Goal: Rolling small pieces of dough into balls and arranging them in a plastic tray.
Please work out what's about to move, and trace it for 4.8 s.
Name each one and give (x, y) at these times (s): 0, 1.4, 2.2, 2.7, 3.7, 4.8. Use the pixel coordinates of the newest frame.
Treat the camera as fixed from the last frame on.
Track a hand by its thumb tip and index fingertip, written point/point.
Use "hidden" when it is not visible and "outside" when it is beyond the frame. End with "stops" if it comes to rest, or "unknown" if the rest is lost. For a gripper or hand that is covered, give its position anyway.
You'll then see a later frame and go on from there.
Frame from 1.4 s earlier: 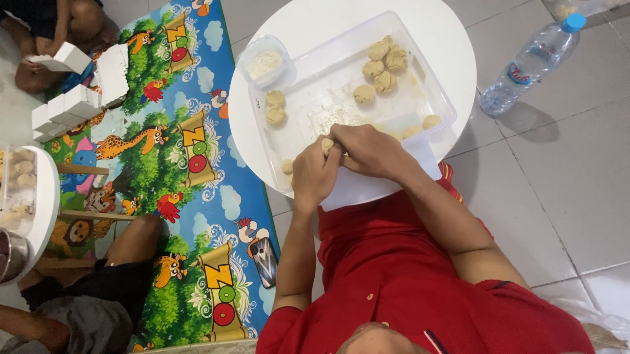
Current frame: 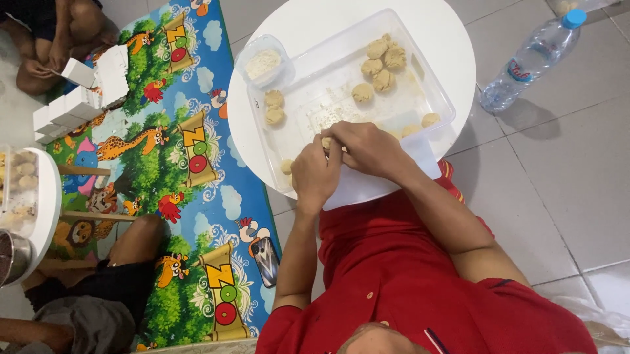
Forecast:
left hand: (336, 141)/(329, 150) (340, 138)/(324, 116) (335, 145)/(323, 119) (336, 145)/(331, 150) (341, 146)/(333, 149) (345, 144)/(335, 130)
right hand: (332, 151)/(330, 134) (336, 148)/(336, 136) (327, 159)/(332, 137) (333, 157)/(331, 136) (337, 151)/(329, 137) (338, 112)/(353, 141)

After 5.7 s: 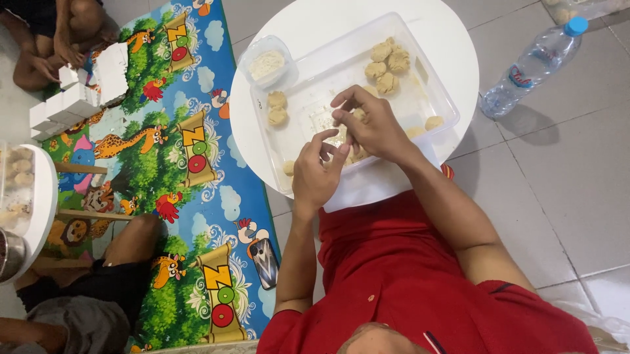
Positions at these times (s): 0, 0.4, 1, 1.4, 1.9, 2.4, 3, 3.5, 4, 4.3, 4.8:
small dough ball: (359, 116) hidden hidden hidden hidden (363, 118) (354, 122) (362, 131) hidden hidden hidden
right hand: (337, 114)/(336, 104) (344, 108)/(366, 142) (349, 104)/(363, 144) (349, 100)/(362, 137) (346, 101)/(353, 134) (350, 114)/(332, 85) (332, 132)/(331, 117) (339, 117)/(361, 142) (363, 84)/(365, 106) (359, 87)/(358, 122) (358, 90)/(358, 133)

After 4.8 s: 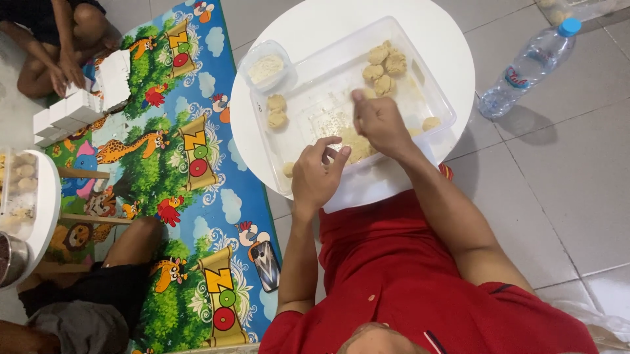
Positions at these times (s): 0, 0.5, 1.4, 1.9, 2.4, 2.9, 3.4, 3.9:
left hand: (349, 146)/(339, 142) (326, 135)/(333, 136) (337, 139)/(343, 130) (329, 128)/(334, 144) (305, 120)/(319, 110) (309, 122)/(326, 132) (289, 136)/(333, 115) (272, 125)/(295, 99)
right hand: (355, 93)/(356, 135) (356, 91)/(367, 137) (325, 155)/(315, 136) (340, 148)/(333, 126) (349, 122)/(349, 125) (347, 123)/(347, 131) (317, 157)/(312, 119) (300, 148)/(288, 134)

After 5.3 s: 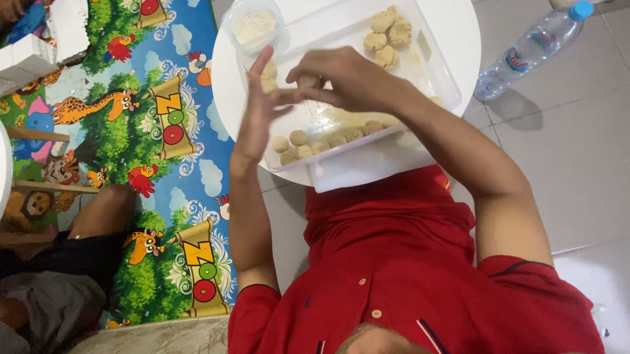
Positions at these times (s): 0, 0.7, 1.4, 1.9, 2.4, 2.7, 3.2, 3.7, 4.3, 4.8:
small dough ball: (309, 82) (324, 126) (321, 126) hidden hidden hidden hidden hidden hidden hidden
small dough ball: (269, 86) (269, 86) (265, 69) (331, 113) (333, 118) (331, 117) stops
left hand: (246, 81)/(266, 48) (252, 77)/(257, 72) (274, 71)/(250, 72) (341, 119)/(330, 109) (343, 118)/(334, 118) (342, 118)/(325, 96) (345, 120)/(332, 108) (334, 112)/(330, 122) (342, 124)/(326, 128) (341, 117)/(328, 126)
right hand: (302, 95)/(297, 82) (320, 131)/(317, 125) (307, 69)/(306, 54) (334, 124)/(349, 113) (346, 121)/(354, 121) (342, 116)/(354, 122) (340, 127)/(340, 115) (332, 139)/(325, 107) (336, 132)/(334, 113) (336, 124)/(330, 111)

